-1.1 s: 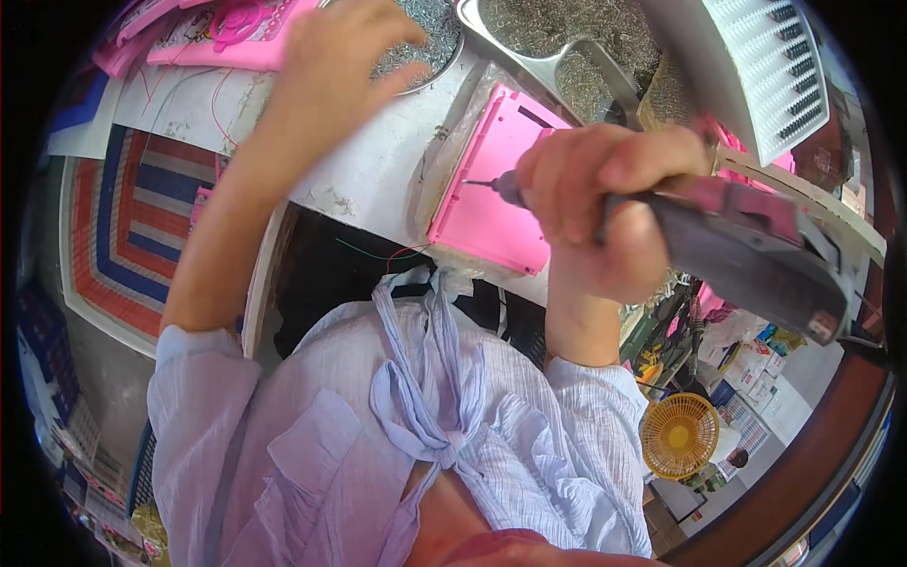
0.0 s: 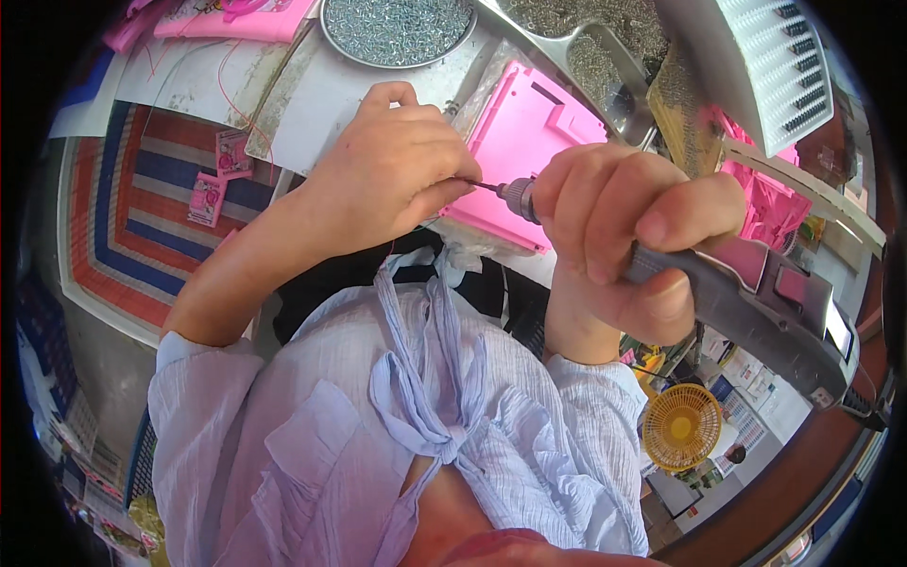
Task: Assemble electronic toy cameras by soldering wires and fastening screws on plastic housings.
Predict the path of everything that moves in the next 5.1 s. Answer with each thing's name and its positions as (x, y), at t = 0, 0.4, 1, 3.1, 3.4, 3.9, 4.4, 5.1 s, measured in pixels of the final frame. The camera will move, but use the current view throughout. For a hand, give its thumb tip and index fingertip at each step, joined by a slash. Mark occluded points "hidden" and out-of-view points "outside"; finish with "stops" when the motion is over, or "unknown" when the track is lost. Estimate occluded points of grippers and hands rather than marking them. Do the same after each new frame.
gray electric screwdriver: (709, 283) (663, 320) (735, 318) (743, 266) (758, 215) (825, 163) stops
closed pink toy housing: (522, 149) (537, 151) (591, 191) (197, 231) hidden hidden hidden hidden
open pink toy housing with circuit board: hidden hidden outside outside hidden (559, 112) (518, 163) (551, 166)
left hand: (458, 191)/(464, 179) (439, 201)/(491, 179) (430, 188)/(484, 179) (186, 234)/(173, 231) outside (342, 6)/(408, 12) (553, 97)/(546, 90) (494, 252)/(539, 210)
right hand: (672, 322)/(661, 224) (527, 298)/(549, 252) (731, 321)/(737, 273) (740, 264)/(745, 217) (733, 229)/(770, 185) (650, 162)/(612, 130) (586, 185)/(578, 156) (537, 258)/(549, 220)

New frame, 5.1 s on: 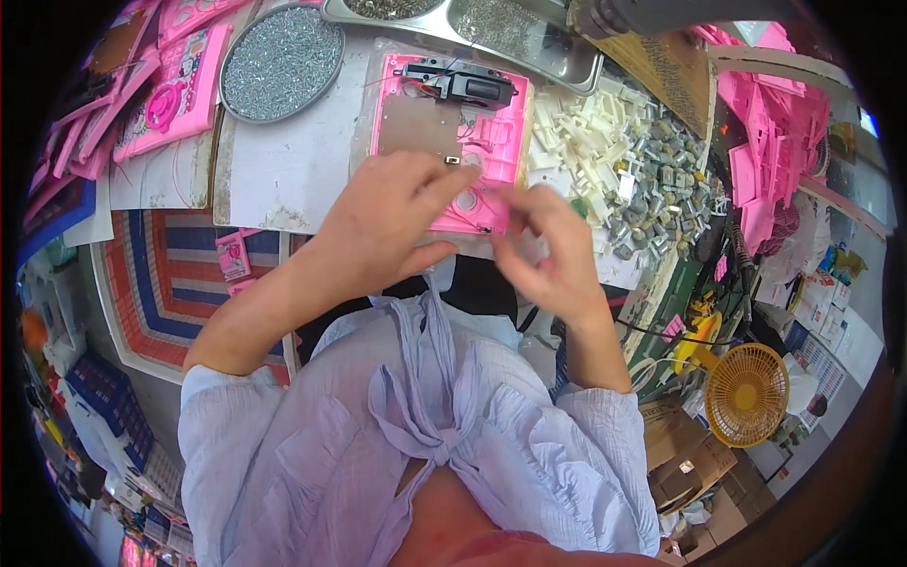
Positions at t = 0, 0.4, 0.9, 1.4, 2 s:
open pink toy housing with circuit board: (448, 142) (444, 144) (430, 146) (461, 130) (465, 132)
left hand: (446, 247)/(471, 191) (407, 255)/(416, 239) (367, 296)/(368, 283) (374, 236)/(373, 221) (374, 236)/(372, 221)
right hand: (498, 240)/(491, 197) (444, 243)/(439, 204) (384, 237)/(391, 215) (701, 17)/(700, 18) unknown

